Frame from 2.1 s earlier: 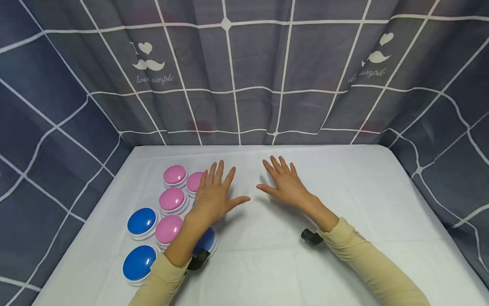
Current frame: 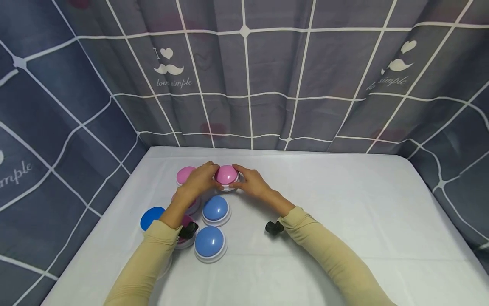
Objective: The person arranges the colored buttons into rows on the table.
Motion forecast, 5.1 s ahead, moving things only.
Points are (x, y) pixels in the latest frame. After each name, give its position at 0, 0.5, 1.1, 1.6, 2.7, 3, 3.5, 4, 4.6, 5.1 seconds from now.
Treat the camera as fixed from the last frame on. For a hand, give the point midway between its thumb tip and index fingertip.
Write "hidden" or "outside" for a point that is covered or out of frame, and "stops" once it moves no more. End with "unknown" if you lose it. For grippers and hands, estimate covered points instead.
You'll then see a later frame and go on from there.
light blue dome button with white base: (216, 210) (216, 210) (216, 210) (216, 210) (217, 210) (219, 204) (247, 177) (263, 175) (260, 178) (260, 178)
left hand: (218, 182) (224, 183) (219, 180) (206, 207) (209, 211) (212, 205) (241, 179) (257, 176) (254, 180) (253, 178)
right hand: (229, 176) (235, 177) (233, 176) (228, 196) (218, 211) (222, 205) (251, 179) (267, 175) stops

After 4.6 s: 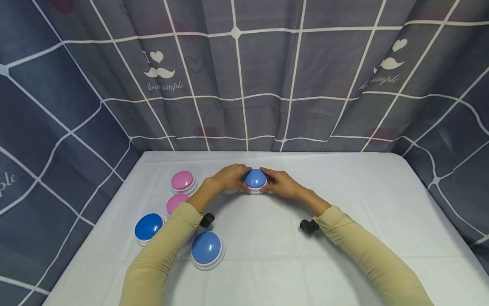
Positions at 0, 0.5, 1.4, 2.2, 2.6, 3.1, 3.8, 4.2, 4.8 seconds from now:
light blue dome button with white base: (206, 249) (206, 249) (206, 249) (206, 249) (206, 249) (208, 247) (245, 204) (272, 188) (282, 180)
left hand: (250, 182) (249, 181) (206, 220) (198, 252) (198, 258) (201, 254) (239, 209) (265, 190) (276, 182)
right hand: (259, 180) (260, 178) (234, 206) (217, 241) (210, 249) (211, 246) (249, 206) (277, 189) (287, 181)

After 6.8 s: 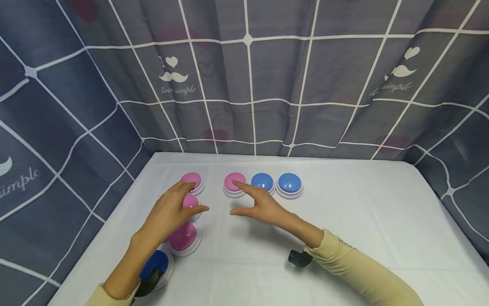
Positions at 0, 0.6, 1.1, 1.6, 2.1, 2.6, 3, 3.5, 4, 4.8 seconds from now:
pink dome button with white base: (183, 238) (183, 238) (182, 237) (184, 236) (204, 221) (250, 198) (286, 190) (318, 184) stops
left hand: (199, 198) (169, 244) (174, 248) (176, 247) (196, 226) (243, 204) (280, 196) (311, 188) (314, 188) (311, 183)
right hand: (230, 199) (193, 231) (187, 237) (186, 236) (207, 222) (254, 200) (292, 192) (323, 187) stops

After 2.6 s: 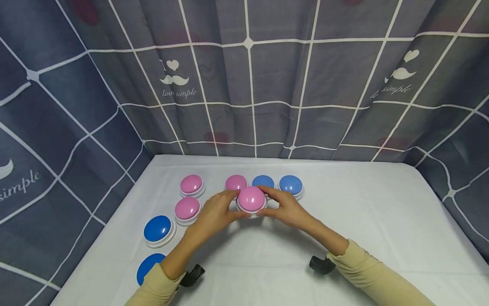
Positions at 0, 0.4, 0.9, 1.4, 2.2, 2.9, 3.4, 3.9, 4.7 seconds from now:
pink dome button with white base: (251, 201) (287, 192) (319, 186) stops
left hand: (244, 206) (281, 198) (312, 190) (315, 190) (312, 185) (249, 182) (185, 199) (175, 213) (181, 218)
right hand: (255, 202) (293, 194) (325, 189) (327, 189) (327, 189) (282, 184) (228, 197) (199, 207) (189, 214)

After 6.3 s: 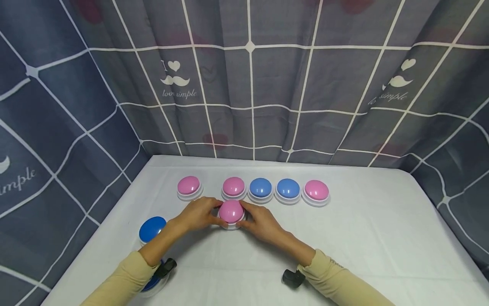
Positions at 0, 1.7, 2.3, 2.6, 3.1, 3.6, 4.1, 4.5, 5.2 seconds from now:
dark blue dome button with white base: (151, 276) (151, 276) (150, 275) (164, 266) (223, 231) (262, 216) stops
left hand: (225, 220) (126, 296) (139, 288) (153, 276) (214, 238) (255, 221) (255, 218) stops
right hand: (235, 215) (152, 273) (148, 275) (163, 264) (224, 232) (264, 218) stops

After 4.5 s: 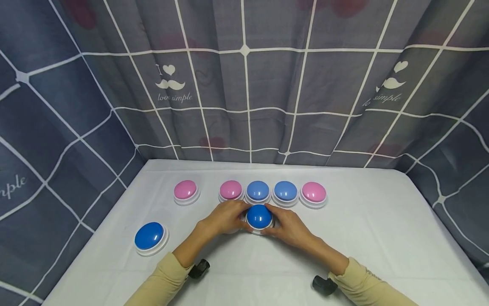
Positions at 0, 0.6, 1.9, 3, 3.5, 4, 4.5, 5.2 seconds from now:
dark blue dome button with white base: (151, 237) (151, 237) (151, 237) (150, 235) (170, 220) (219, 207) (274, 208) (300, 219)
left hand: (253, 221) (250, 219) (131, 242) (141, 241) (160, 226) (212, 212) (268, 213) (294, 223)
right hand: (261, 220) (260, 219) (158, 230) (150, 236) (170, 220) (222, 208) (277, 210) (304, 222)

